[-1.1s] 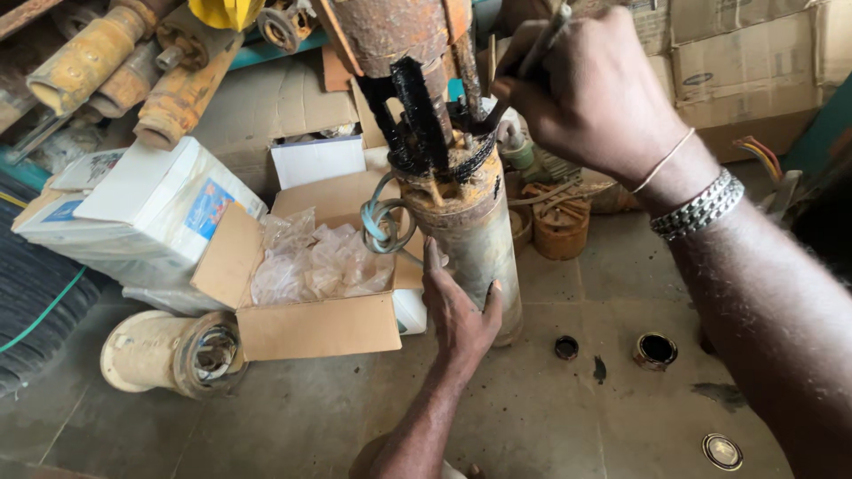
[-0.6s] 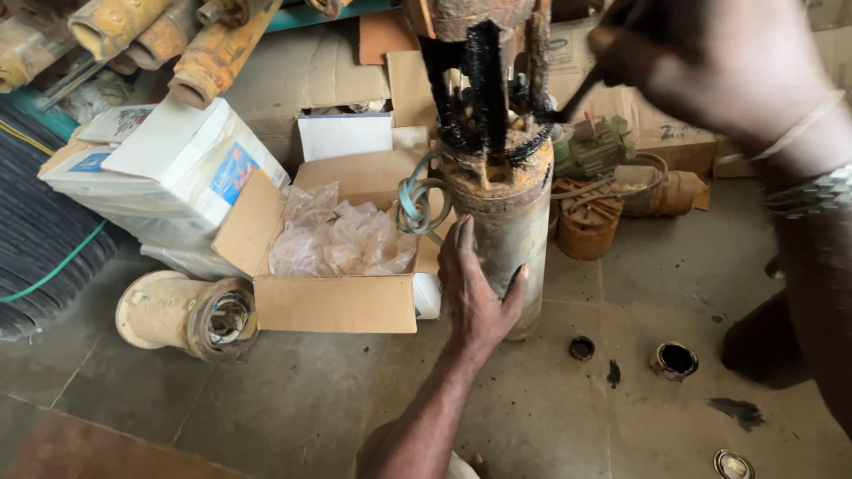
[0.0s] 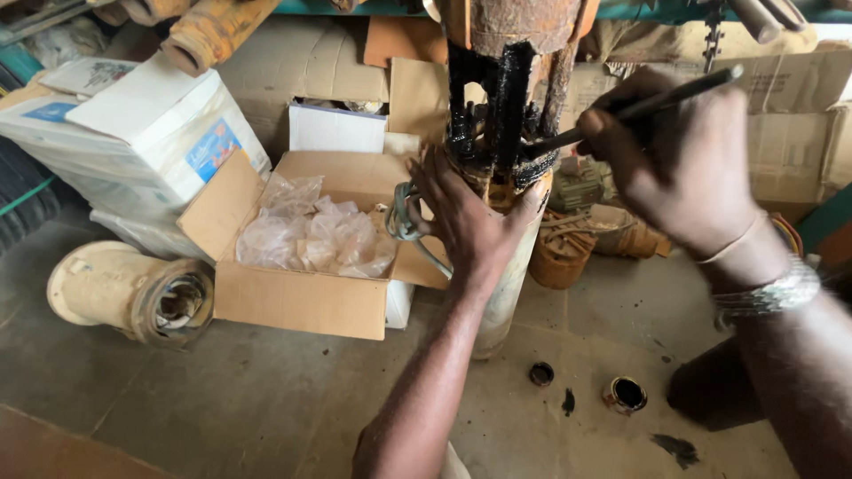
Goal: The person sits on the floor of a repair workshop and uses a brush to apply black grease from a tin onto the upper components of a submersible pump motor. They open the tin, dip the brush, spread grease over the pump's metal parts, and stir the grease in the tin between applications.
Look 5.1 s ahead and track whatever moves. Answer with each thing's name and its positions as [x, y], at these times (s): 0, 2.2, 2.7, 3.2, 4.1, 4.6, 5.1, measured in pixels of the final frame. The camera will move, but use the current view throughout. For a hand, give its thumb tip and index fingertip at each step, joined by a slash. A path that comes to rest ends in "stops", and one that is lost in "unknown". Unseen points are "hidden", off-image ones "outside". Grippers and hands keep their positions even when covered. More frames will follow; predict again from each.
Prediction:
long-handled paintbrush: [628, 112] [613, 399] [619, 397] [631, 370] [617, 245] [603, 109] [593, 123]
right hand: [594, 96]/[600, 105] [604, 390]/[606, 392] [611, 383]/[613, 384] [640, 355]/[635, 360] unknown

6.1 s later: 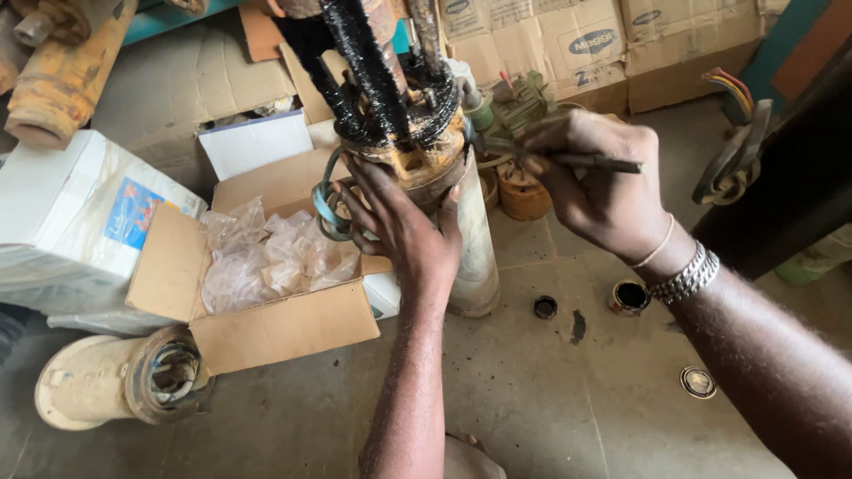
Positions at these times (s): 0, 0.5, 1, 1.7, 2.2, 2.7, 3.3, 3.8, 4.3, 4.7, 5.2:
long-handled paintbrush: [559, 157] [545, 202] [576, 250] [522, 255] [578, 285] [625, 366] [648, 351] [647, 351] [647, 349] [643, 343] [683, 324]
left hand: [456, 195]/[359, 161] [436, 207]/[368, 162] [515, 231]/[522, 213] [507, 238]/[517, 220] [528, 263]/[500, 214] [567, 279]/[538, 222] [574, 293]/[547, 232] [571, 297]/[543, 234] [585, 310]/[563, 241] [595, 315]/[575, 256] [561, 333]/[530, 310]
right hand: [536, 143]/[541, 137] [525, 206]/[546, 205] [587, 271]/[634, 263] [562, 296]/[543, 280] [583, 324]/[585, 314] [618, 389]/[627, 375] [647, 376]/[652, 368] [639, 379]/[653, 366] [626, 372]/[658, 348] [630, 360]/[647, 342] [718, 346]/[706, 336]

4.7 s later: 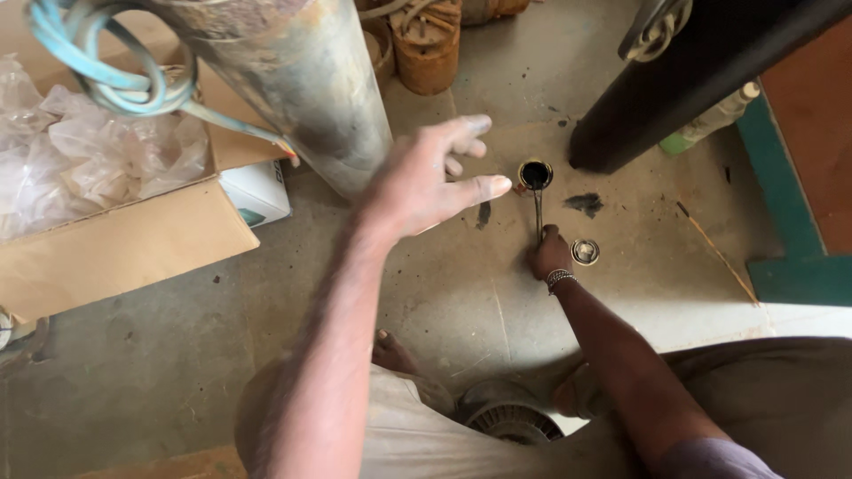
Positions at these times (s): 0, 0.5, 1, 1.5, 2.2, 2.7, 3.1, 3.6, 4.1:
long-handled paintbrush: [538, 216] [577, 193] [624, 276] stops
clear plastic bottle with green base: [708, 120] [708, 120] hidden hidden [723, 157] [661, 163] [614, 191] [606, 174] [582, 176]
cream bottle cap: [751, 90] [751, 90] hidden hidden [755, 133] [678, 135] [583, 178] [503, 215] hidden
left hand: [501, 188]/[479, 118] [461, 213]/[430, 191] [497, 281]/[486, 252] [501, 310]/[482, 266] [545, 251]/[547, 250] [613, 226]/[615, 205] [583, 231]/[568, 220] [491, 267]/[483, 255] [493, 275]/[487, 259]
right hand: [525, 233]/[541, 214] [604, 211]/[595, 203] [626, 291]/[626, 281] [657, 216]/[685, 200] [654, 212]/[675, 190] [576, 280]/[577, 237] [566, 284]/[585, 238] [608, 236]/[620, 197] [601, 219]/[608, 186]

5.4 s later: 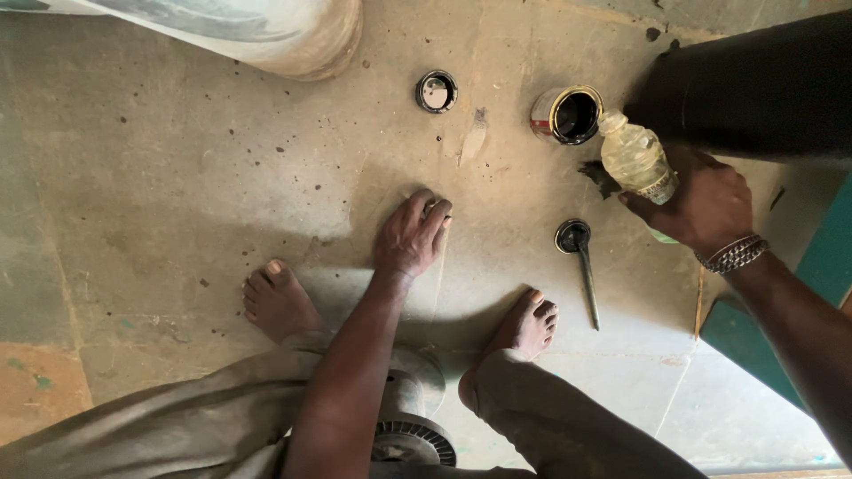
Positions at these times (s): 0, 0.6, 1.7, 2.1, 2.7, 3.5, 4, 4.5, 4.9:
clear plastic bottle with green base: [640, 166] [642, 162] [650, 157] [651, 157] [649, 156] [656, 154] stops
right hand: [618, 201]/[657, 155] [619, 199]/[657, 151] [632, 196]/[668, 153] [633, 196]/[673, 152] [637, 198]/[678, 151] [641, 198]/[682, 147] stops

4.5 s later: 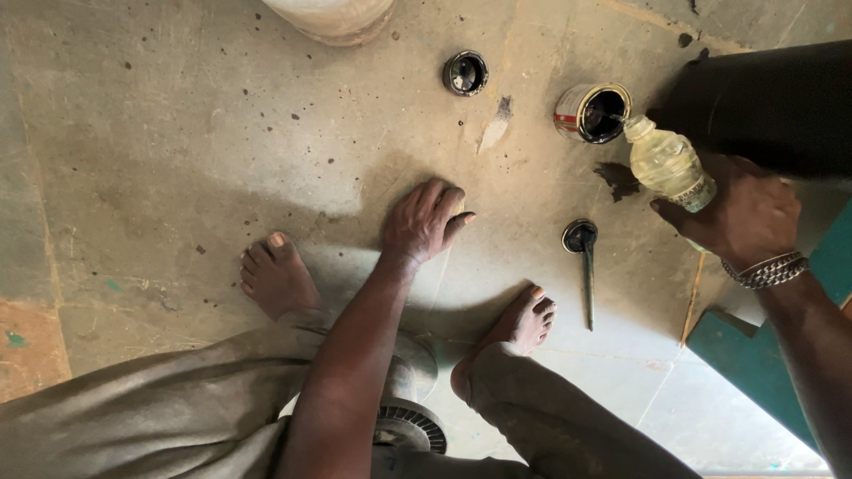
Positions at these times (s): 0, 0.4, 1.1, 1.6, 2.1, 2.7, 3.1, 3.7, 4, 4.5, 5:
clear plastic bottle with green base: [672, 170] [671, 170] [670, 168] [673, 171] [655, 238] [623, 277] [669, 306] [827, 258] [843, 238] [834, 228] [834, 228]
cream bottle cap: hidden hidden hidden hidden [567, 209] [744, 311] [791, 339] outside outside outside outside
thin wooden stirring stick: [692, 298] [692, 298] [692, 298] [692, 298] [692, 298] [692, 298] [692, 298] [692, 298] [692, 298] [692, 298] [651, 289]
left hand: [470, 217]/[457, 196] [469, 217]/[457, 196] [469, 216]/[457, 196] [467, 212]/[458, 191] [513, 188]/[529, 155] [593, 248]/[585, 225] [616, 273]/[617, 248] [562, 233]/[585, 168] [521, 197]/[515, 120] [577, 149]/[579, 74] [576, 143]/[576, 85]
right hand: [654, 210]/[698, 162] [653, 210]/[699, 165] [651, 209]/[696, 163] [644, 202]/[684, 167] [598, 252]/[628, 206] [564, 277]/[606, 235] [574, 301]/[603, 257] [748, 222]/[807, 229] [772, 195]/[838, 207] [670, 278]/[694, 265] [640, 309]/[655, 302]

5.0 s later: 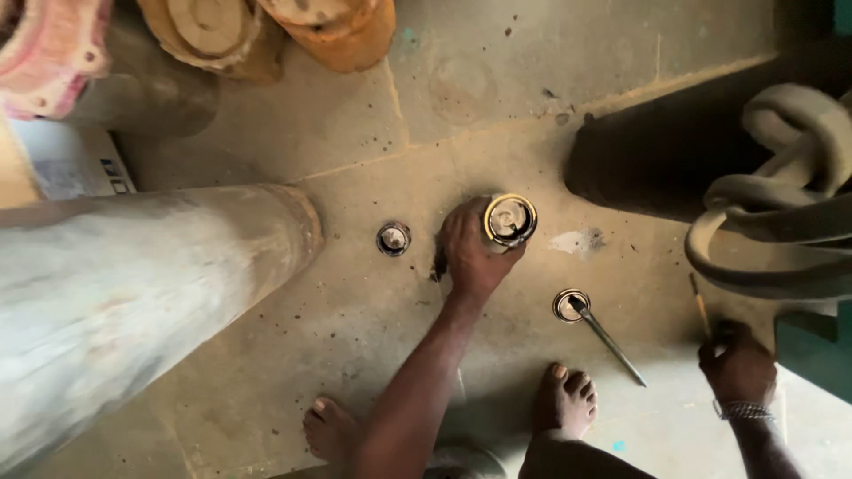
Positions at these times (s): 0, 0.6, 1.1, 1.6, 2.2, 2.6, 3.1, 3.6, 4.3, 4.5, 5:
gold-rimmed tin of black grease: [507, 222] [482, 313] outside outside outside outside outside [393, 477] [339, 426] outside outside
thin wooden stirring stick: [703, 314] [550, 308] hidden [416, 310] [320, 201] [320, 201] [320, 201] [320, 201] [320, 201] hidden hidden
small black round container: [393, 239] hidden hidden hidden hidden hidden [680, 269] [772, 288] [821, 285] [821, 285] hidden
left hand: [522, 235]/[490, 201] [516, 326]/[458, 262] outside outside outside outside/[149, 478] outside/[359, 478] [432, 472]/[347, 376] [390, 459]/[365, 352] outside/[271, 405] outside/[107, 419]
right hand: [708, 335]/[721, 322] [578, 322]/[569, 312] unknown

